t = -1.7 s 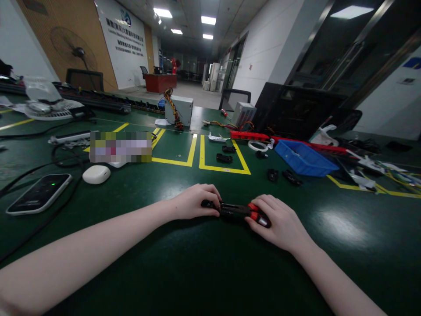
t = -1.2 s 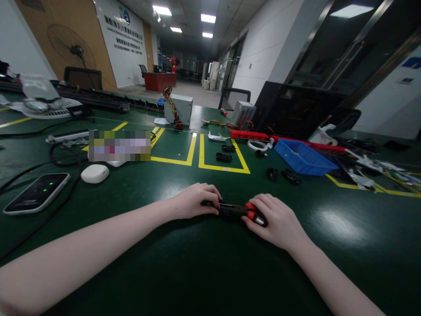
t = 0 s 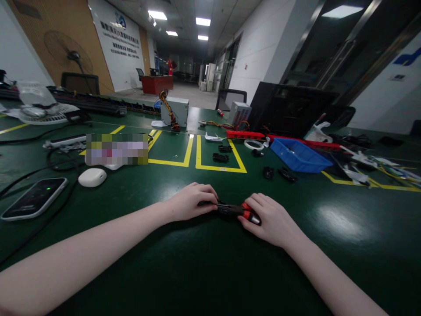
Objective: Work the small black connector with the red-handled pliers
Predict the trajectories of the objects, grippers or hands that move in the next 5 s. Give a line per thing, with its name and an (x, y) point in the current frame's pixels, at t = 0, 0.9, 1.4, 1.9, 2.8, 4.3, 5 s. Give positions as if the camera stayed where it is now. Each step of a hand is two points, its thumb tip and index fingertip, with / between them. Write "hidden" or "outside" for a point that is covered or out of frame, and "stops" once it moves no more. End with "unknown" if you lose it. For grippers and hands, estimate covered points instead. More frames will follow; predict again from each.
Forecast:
red-handled needle-nose pliers: (245, 212) (245, 211) (244, 212) (246, 212) (246, 212) (242, 191) (242, 193)
left hand: (215, 209)/(217, 207) (216, 215)/(215, 209) (217, 215)/(214, 210) (216, 213)/(216, 209) (218, 207)/(219, 208) (216, 209)/(225, 198) (222, 215)/(229, 198)
right hand: (241, 216)/(246, 212) (241, 216)/(246, 208) (240, 217)/(244, 209) (242, 217)/(247, 212) (243, 216)/(246, 212) (236, 195)/(238, 188) (245, 184)/(238, 188)

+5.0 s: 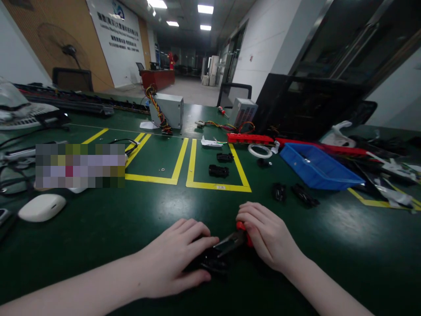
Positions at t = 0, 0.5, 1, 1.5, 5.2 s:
red-handled needle-nose pliers: (242, 235) (236, 243) (236, 246) (242, 239) (262, 217)
small black plastic connector: (210, 262) (200, 263) (203, 252) (211, 242) (217, 252)
left hand: (209, 276)/(223, 243) (213, 277)/(218, 252) (216, 271)/(211, 242) (225, 260)/(217, 232) (205, 221)/(202, 193)
right hand: (247, 222)/(236, 224) (238, 229)/(233, 231) (235, 231)/(237, 239) (244, 224)/(243, 231) (234, 246)/(227, 247)

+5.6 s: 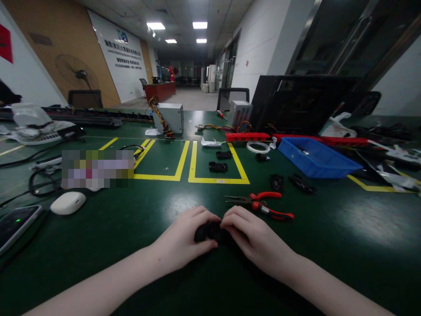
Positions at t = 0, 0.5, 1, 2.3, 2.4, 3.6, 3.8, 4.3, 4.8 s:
red-handled needle-nose pliers: (257, 202) (257, 202) (257, 202) (256, 202) (259, 203) (262, 214) (260, 214) (264, 217) (258, 224)
small black plastic connector: (212, 232) (213, 233) (213, 235) (220, 218) (222, 210) (222, 204) (221, 205) (222, 209) (218, 216)
left hand: (217, 243)/(222, 225) (216, 243)/(221, 233) (216, 242)/(225, 234) (215, 221)/(224, 218) (218, 214)/(226, 211) (221, 212)/(227, 207) (222, 213)/(228, 202) (228, 219)/(226, 204) (231, 234)/(214, 215)
right hand: (230, 226)/(223, 230) (234, 229)/(218, 224) (232, 230)/(217, 224) (261, 212)/(259, 192) (264, 212)/(264, 194) (268, 223)/(265, 203) (266, 222)/(263, 202) (270, 226)/(264, 206) (267, 230)/(258, 214)

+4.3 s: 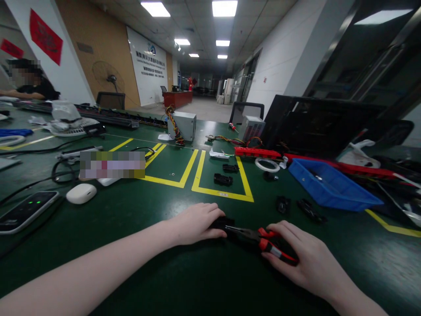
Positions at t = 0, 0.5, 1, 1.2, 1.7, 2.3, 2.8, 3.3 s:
red-handled needle-nose pliers: (263, 240) (256, 247) (256, 247) (256, 247) (257, 246) (257, 247) (255, 246) (262, 237)
small black plastic connector: (220, 224) (216, 231) stops
left hand: (225, 236)/(226, 219) (227, 252)/(212, 228) (225, 250)/(211, 229) (224, 251)/(212, 229) (225, 255)/(216, 229) (227, 257)/(215, 231) (226, 251)/(216, 229) (226, 249)/(217, 228)
right hand: (269, 251)/(265, 228) (265, 255)/(258, 236) (266, 256)/(258, 233) (265, 258)/(257, 236) (265, 257)/(256, 236) (267, 258)/(258, 237) (265, 257)/(255, 235) (268, 247)/(263, 225)

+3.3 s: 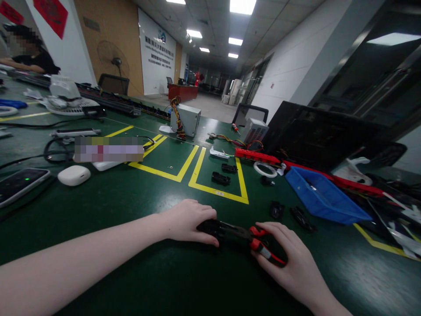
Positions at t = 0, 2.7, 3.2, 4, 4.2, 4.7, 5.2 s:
red-handled needle-nose pliers: (255, 239) (249, 241) (248, 241) (251, 243) (251, 243) (247, 244) (248, 246)

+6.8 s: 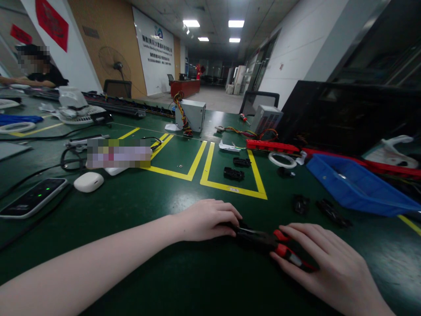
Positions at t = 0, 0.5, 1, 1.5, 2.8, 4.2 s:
right hand: (281, 252)/(280, 229) (276, 253)/(277, 229) (277, 257)/(276, 237) (275, 257)/(274, 239) (282, 255)/(280, 232) (272, 255)/(272, 232)

